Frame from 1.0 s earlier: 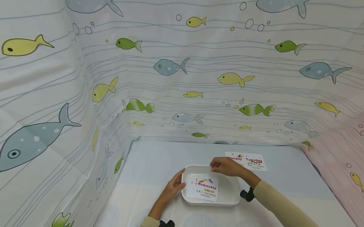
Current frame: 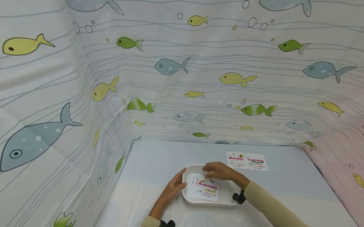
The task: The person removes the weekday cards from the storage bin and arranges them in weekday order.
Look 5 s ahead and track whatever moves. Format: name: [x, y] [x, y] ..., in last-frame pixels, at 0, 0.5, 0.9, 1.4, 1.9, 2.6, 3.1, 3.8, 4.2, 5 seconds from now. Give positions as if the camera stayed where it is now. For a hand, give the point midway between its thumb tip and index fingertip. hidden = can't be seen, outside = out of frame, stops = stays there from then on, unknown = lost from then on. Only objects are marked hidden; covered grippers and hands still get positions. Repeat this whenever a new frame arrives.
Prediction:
right hand: [201, 175] [200, 176] [201, 179] [202, 184] [202, 185] [202, 186] [202, 187] [205, 189] [205, 190] [204, 182]

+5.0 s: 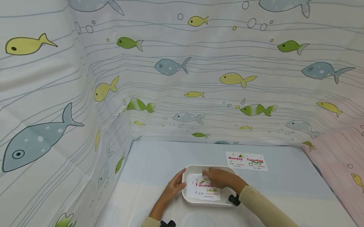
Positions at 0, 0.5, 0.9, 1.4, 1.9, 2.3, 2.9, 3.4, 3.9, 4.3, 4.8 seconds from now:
Wednesday card: [209, 189] [211, 187] [215, 176] [222, 170] [229, 166] [237, 164] [249, 159] [259, 157] [268, 156] [274, 158] [276, 162]
right hand: [204, 182] [205, 175] [214, 170] [223, 165] [231, 163] [239, 160] [252, 156] [262, 155] [272, 153] [279, 155] [281, 158]

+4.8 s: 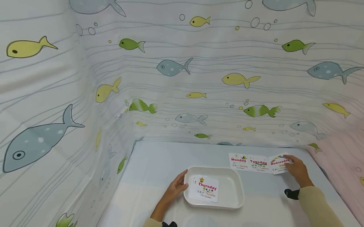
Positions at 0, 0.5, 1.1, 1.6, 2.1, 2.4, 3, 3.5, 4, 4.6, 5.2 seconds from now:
right hand: [285, 160] [285, 160] [285, 164] [284, 167] [284, 169] [284, 170] [283, 167] [268, 167] [254, 167] [237, 169] [227, 170]

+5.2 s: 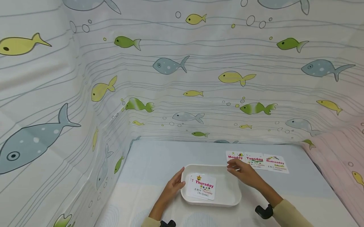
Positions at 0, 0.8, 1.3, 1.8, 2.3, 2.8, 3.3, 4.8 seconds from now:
right hand: [224, 168] [206, 172] [201, 173] [200, 178] [200, 182] [200, 186] stops

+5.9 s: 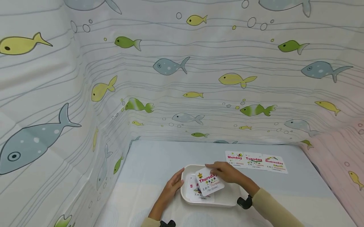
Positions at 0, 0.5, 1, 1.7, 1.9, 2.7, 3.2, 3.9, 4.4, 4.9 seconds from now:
Thursday card: [209, 181] [220, 173] [234, 167] [250, 173] [249, 176] [246, 181] [245, 182] stops
right hand: [205, 170] [219, 165] [237, 164] [253, 169] [251, 172] [245, 177] [244, 178] [239, 182] stops

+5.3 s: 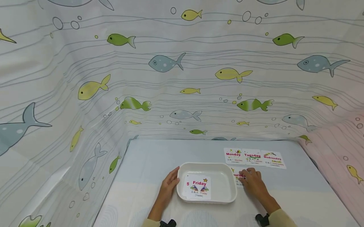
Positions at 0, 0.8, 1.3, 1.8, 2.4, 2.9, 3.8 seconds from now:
right hand: [238, 178] [237, 177] [239, 174] [237, 170] [223, 167] [208, 171] [193, 177]

